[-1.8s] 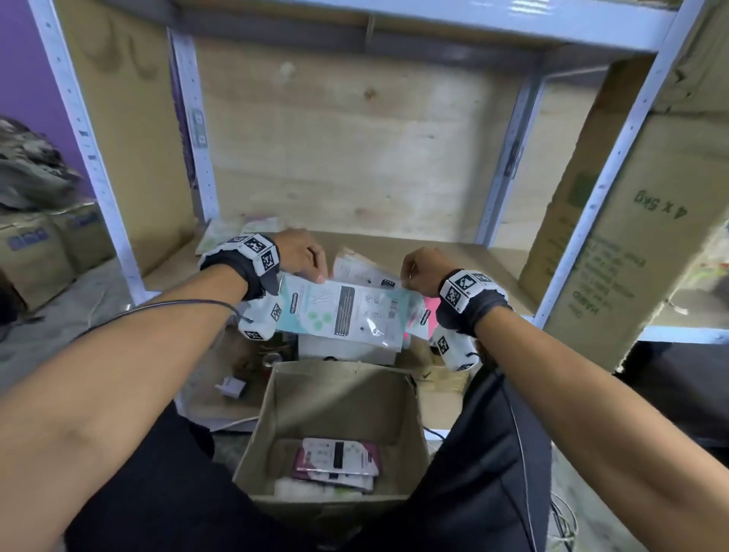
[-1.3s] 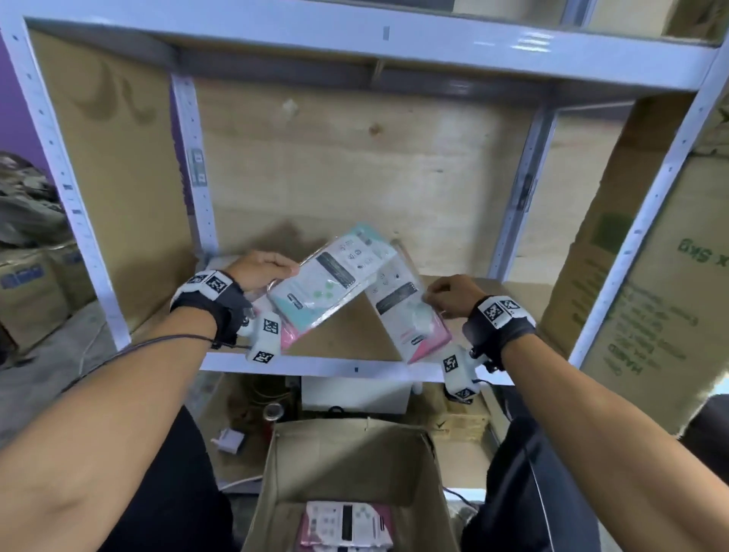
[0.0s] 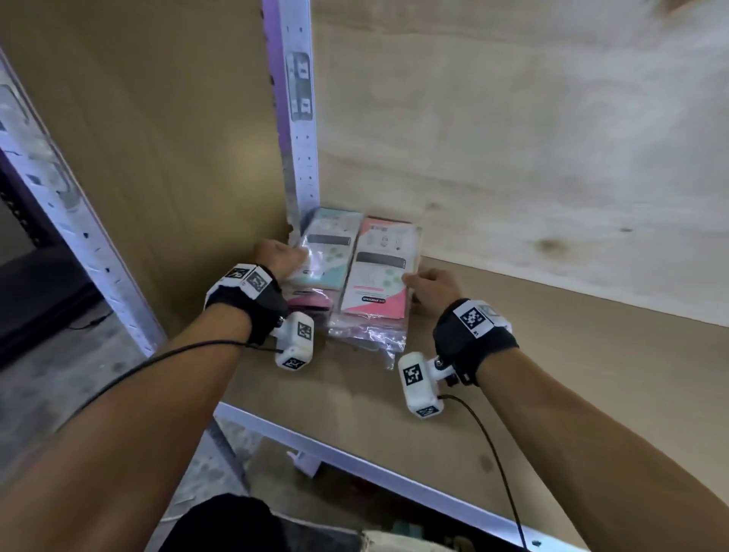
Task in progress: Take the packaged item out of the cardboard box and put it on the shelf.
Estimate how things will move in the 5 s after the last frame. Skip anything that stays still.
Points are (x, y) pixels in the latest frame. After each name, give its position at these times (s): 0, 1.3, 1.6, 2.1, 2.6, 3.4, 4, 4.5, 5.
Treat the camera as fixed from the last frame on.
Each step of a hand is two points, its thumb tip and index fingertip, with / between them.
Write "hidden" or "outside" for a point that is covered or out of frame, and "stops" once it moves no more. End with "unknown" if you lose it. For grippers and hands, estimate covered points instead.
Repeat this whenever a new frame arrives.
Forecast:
teal and white stocking packets: (325, 250) (355, 276) stops
pink and white stocking packets: (379, 270) (418, 287) stops
left hand: (306, 253)/(300, 263) (362, 283)/(364, 285) (453, 457)/(447, 463) outside outside outside outside outside outside
right hand: (401, 280)/(405, 290) (501, 360)/(499, 362) outside outside outside outside outside outside outside

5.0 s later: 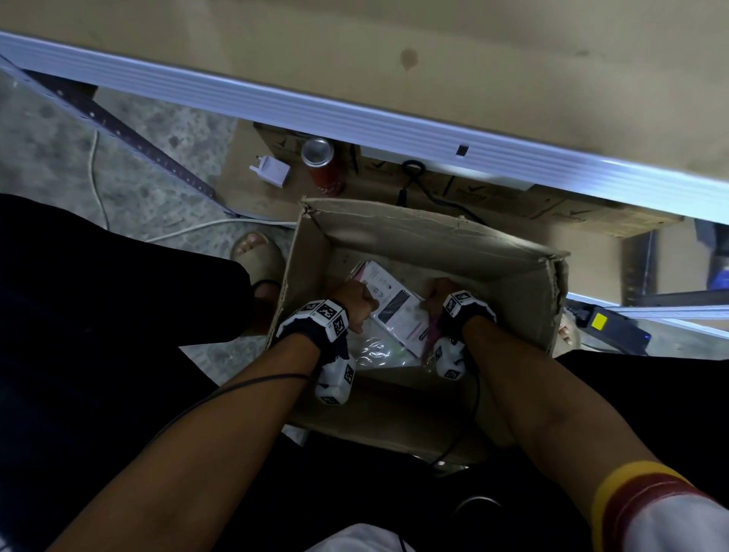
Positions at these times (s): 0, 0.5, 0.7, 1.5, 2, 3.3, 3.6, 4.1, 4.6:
white packets with green labels: (379, 349) (379, 349) (388, 335) (394, 346) (380, 356) (383, 358) (381, 400) (388, 471) hidden
beige stocking packet with pink label: (393, 305) (407, 295) (407, 293) (417, 294) (418, 295) (422, 274) (451, 277) (683, 154) outside
left hand: (375, 303)/(371, 310) (359, 290)/(356, 267) (357, 297)/(360, 277) (359, 330)/(364, 319) (349, 328)/(357, 310) (357, 309)/(364, 305) (358, 304)/(371, 300) (329, 156)/(350, 168) outside
right hand: (418, 307)/(434, 284) (443, 293)/(446, 296) (443, 297)/(445, 296) (454, 299)/(453, 297) (454, 299)/(453, 298) (486, 274)/(479, 258) (535, 265)/(518, 244) outside outside

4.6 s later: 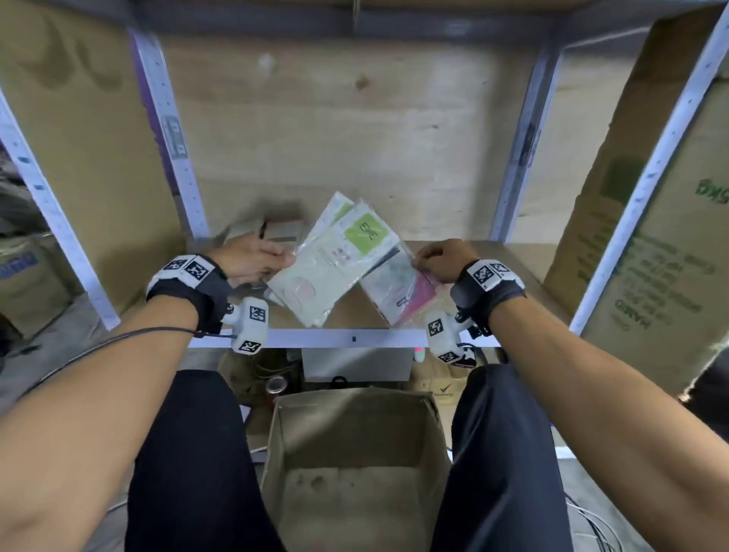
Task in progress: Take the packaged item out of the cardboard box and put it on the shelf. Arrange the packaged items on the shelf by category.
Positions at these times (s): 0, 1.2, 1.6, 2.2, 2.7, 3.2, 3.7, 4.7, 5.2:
white packets with green labels: (334, 262) (236, 243) (237, 244) (244, 238) stops
beige stocking packet with pink label: (396, 285) (281, 236) (279, 239) (314, 248) (377, 234) (396, 235) (390, 261) (406, 254) (402, 253)
left hand: (294, 262)/(296, 265) (219, 246)/(208, 254) (223, 250)/(221, 255) (262, 223)/(263, 219) (355, 240)/(350, 239) (384, 245)/(385, 241) (373, 219)/(369, 223) (359, 218)/(361, 229) (340, 219)/(351, 232)
right hand: (411, 265)/(415, 266) (300, 243)/(301, 245) (276, 245)/(298, 241) (322, 248)/(334, 246) (401, 214)/(393, 226) (412, 240)/(417, 247) (415, 267)/(411, 263) (451, 252)/(447, 252) (449, 257)/(444, 254)

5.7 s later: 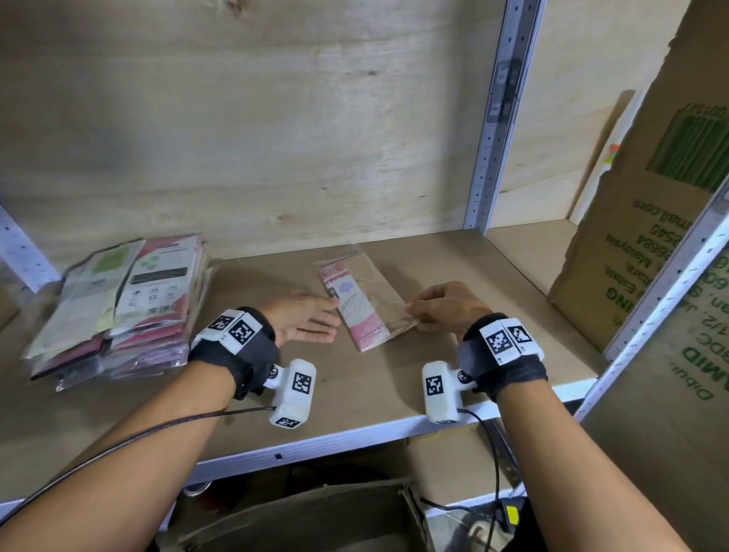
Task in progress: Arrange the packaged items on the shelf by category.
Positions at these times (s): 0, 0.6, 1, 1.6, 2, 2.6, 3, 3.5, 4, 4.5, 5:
beige stocking packet with pink label: (364, 298) (413, 281) (447, 273) (439, 271) stops
black stocking packet with pink label: (158, 283) (158, 283) (158, 283) (158, 283) (158, 283) (158, 282) (184, 293) (219, 290) (273, 305) (290, 308) (292, 297)
left hand: (342, 304)/(338, 309) (401, 291)/(395, 292) (437, 282)/(435, 283) (352, 258)/(351, 264) (160, 263)/(167, 271) (76, 307)/(84, 311) (146, 277)/(152, 281) (209, 283)/(215, 280) (226, 279)/(228, 276) (197, 270)/(203, 300) (208, 264)/(221, 287)
right hand: (406, 312)/(412, 309) (444, 294)/(445, 292) (476, 286)/(477, 279) (455, 280)/(449, 275) (275, 294)/(273, 292) (146, 311)/(186, 299) (218, 300)/(227, 282) (240, 334)/(246, 310) (311, 307)/(305, 293) (338, 296)/(341, 293) (348, 287)/(350, 277)

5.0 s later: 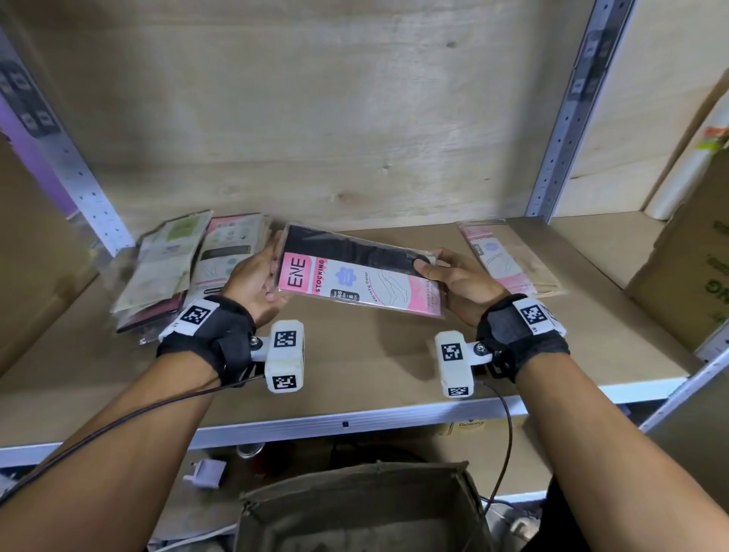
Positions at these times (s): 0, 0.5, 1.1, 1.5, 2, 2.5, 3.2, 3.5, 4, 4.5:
black stocking packet with pink label: (360, 271) (368, 261) (373, 273) (387, 269) (402, 267) (410, 274) (431, 265) (433, 264) (428, 244) (428, 244)
left hand: (281, 233)/(294, 256) (255, 238)/(300, 260) (378, 303)/(371, 291) (377, 303)/(383, 285) (387, 290)/(380, 279) (402, 288)/(400, 279) (425, 281)/(410, 267) (428, 279)/(414, 265) (307, 243)/(310, 234) (175, 257)/(179, 249)
right hand: (416, 264)/(417, 255) (425, 270)/(440, 267) (400, 293)/(407, 279) (415, 288)/(419, 280) (430, 282)/(436, 277) (439, 282)/(442, 273) (462, 272)/(458, 263) (463, 273)/(460, 263) (388, 266)/(384, 264) (226, 277)/(269, 271)

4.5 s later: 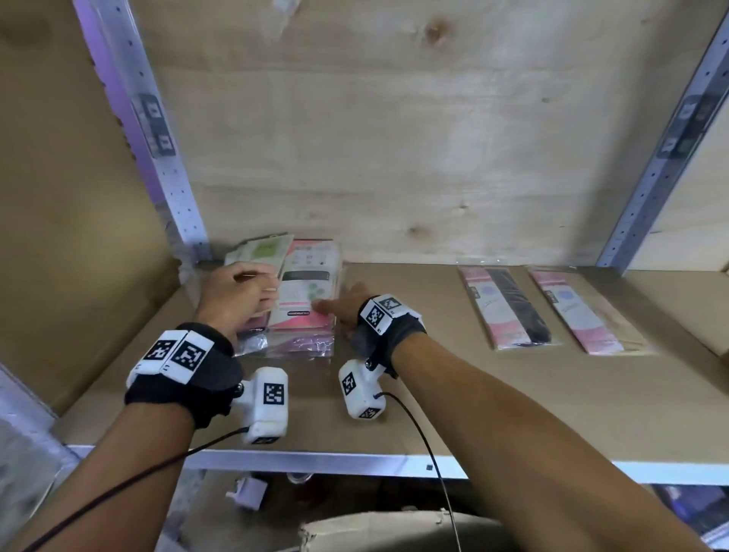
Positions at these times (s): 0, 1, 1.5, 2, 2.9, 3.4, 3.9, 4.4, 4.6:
beige stocking packet with pink label: (305, 283) (418, 284) (444, 326) (464, 308) (471, 305) (467, 293) (514, 299) (595, 295) (603, 310)
left hand: (271, 277)/(275, 270) (408, 267)/(406, 271) (378, 269)/(374, 281) (383, 266)/(395, 281) (395, 269)/(410, 285) (420, 265)/(438, 294) (497, 326)/(500, 315) (579, 319)/(559, 307) (587, 329)/(570, 316)
right hand: (311, 301)/(343, 297) (434, 303)/(430, 313) (477, 333)/(470, 327) (516, 305)/(519, 303) (521, 306)/(517, 311) (507, 310)/(526, 308) (536, 332)/(534, 310) (624, 327)/(627, 310) (634, 330)/(633, 321)

